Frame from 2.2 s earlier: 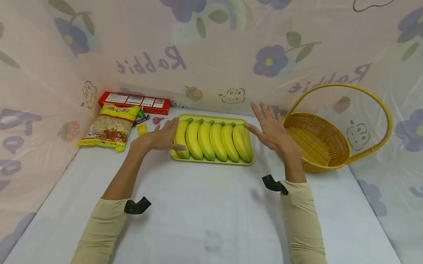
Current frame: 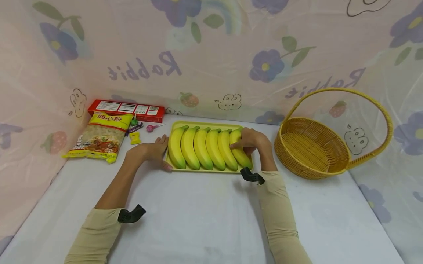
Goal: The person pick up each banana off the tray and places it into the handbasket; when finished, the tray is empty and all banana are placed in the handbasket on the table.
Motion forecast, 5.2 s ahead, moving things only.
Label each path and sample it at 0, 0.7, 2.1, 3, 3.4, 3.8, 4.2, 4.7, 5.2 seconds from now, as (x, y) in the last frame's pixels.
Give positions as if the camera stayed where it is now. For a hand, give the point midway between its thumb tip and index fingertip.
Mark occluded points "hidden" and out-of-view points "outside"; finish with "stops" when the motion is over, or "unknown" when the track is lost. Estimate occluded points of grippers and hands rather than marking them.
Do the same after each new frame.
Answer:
yellow banana: (238, 149) (240, 147) (291, 122) (312, 137) (302, 142) (303, 141) (308, 143) stops
right hand: (238, 148) (241, 144) (291, 115) (318, 139) (310, 143) (299, 141) (300, 143) (299, 137) (281, 128)

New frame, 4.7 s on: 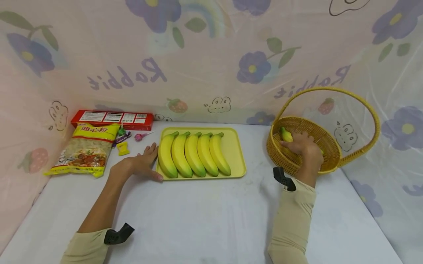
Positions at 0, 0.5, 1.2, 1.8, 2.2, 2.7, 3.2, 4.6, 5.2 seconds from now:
yellow banana: (216, 153) (216, 153) (216, 153) (216, 153) (216, 153) (216, 153) (216, 154) (230, 145) (238, 139)
right hand: (290, 137) (272, 130) (250, 133) (233, 136) (225, 140) (221, 153) (218, 155) (231, 150) (242, 144)

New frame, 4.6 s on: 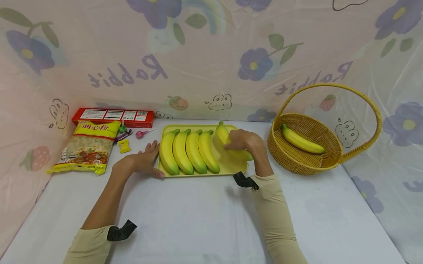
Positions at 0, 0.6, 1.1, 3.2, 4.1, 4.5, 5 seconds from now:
yellow banana: (231, 142) (239, 136) (266, 132) (290, 143) (293, 147) stops
right hand: (232, 147) (243, 141) (269, 137) (299, 142) (283, 130) (271, 129) (260, 128)

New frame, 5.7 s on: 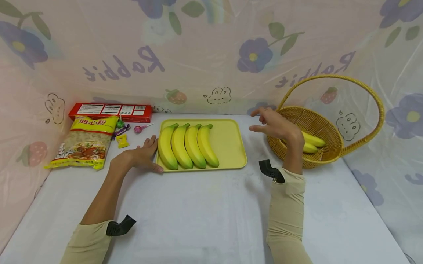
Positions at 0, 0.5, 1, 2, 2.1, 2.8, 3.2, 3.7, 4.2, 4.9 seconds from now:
yellow banana: (204, 145) (204, 145) (204, 145) (204, 145) (204, 145) (205, 147) (214, 148) (214, 146) (219, 141) (224, 140)
right hand: (253, 123) (248, 123) (244, 123) (210, 133) (206, 135) (200, 146) (205, 150) (211, 146) (217, 142) (225, 140)

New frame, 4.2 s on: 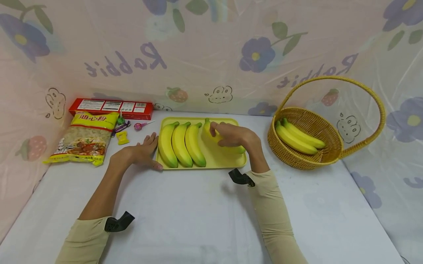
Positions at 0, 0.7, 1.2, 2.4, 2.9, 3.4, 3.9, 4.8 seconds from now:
yellow banana: (219, 140) (225, 139) (227, 138) (236, 135) (237, 134) (254, 129) (293, 129) (289, 143)
right hand: (218, 141) (226, 139) (229, 138) (237, 135) (238, 134) (255, 129) (297, 129) (292, 143)

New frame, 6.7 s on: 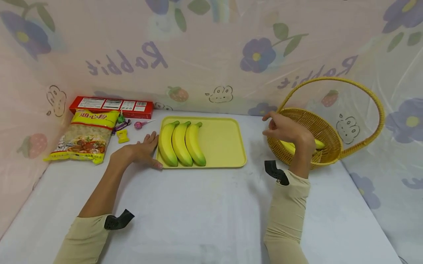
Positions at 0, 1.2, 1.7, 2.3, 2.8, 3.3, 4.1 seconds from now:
yellow banana: (192, 144) (192, 144) (192, 145) (199, 146) (204, 144) (210, 138) (224, 133)
right hand: (265, 128) (199, 135) (188, 146) (195, 151) (201, 149) (209, 143) (222, 137)

